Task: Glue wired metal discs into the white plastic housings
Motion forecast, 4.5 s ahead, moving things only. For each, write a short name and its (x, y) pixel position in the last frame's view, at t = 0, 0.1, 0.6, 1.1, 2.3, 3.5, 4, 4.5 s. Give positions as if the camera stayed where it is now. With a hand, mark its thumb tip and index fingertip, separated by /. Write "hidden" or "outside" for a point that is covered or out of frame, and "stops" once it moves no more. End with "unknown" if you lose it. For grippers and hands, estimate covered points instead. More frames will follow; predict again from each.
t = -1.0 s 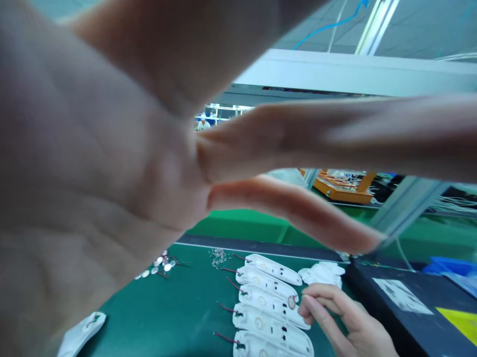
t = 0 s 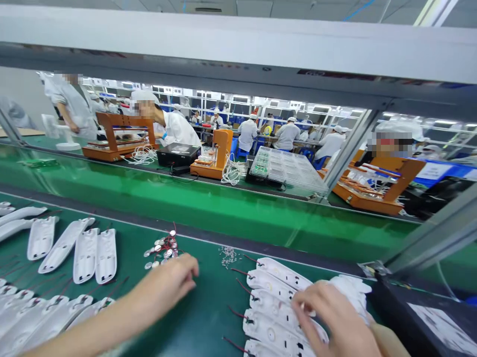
wired metal disc: (285, 296) (287, 275) (277, 272) stops
wired metal disc: hidden hidden hidden hidden hidden (190, 283) (250, 340) (278, 308)
left hand: (188, 287)/(194, 282) (175, 266)/(179, 264) (185, 252)/(183, 263) (190, 252)/(193, 258) (198, 330)/(197, 325) (189, 288)/(192, 285) (246, 335)/(238, 338) (187, 269)/(191, 268)
right hand: (296, 288)/(295, 291) (297, 274)/(297, 280) (291, 270)/(288, 275) (285, 270)/(279, 272) unknown

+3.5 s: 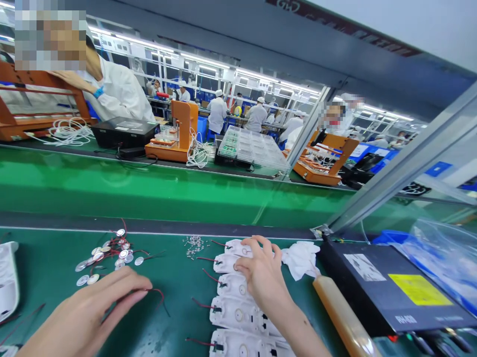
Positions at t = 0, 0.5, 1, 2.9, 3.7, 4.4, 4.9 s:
wired metal disc: (145, 290) (215, 341) (245, 296) (241, 288) stops
wired metal disc: hidden hidden hidden hidden (152, 263) (197, 344) (258, 315)
left hand: (143, 297)/(149, 289) (211, 334)/(202, 339) (141, 273)/(148, 270) (137, 274)/(135, 270) (141, 261)/(147, 259) (200, 340)/(186, 349) (156, 277)/(155, 276)

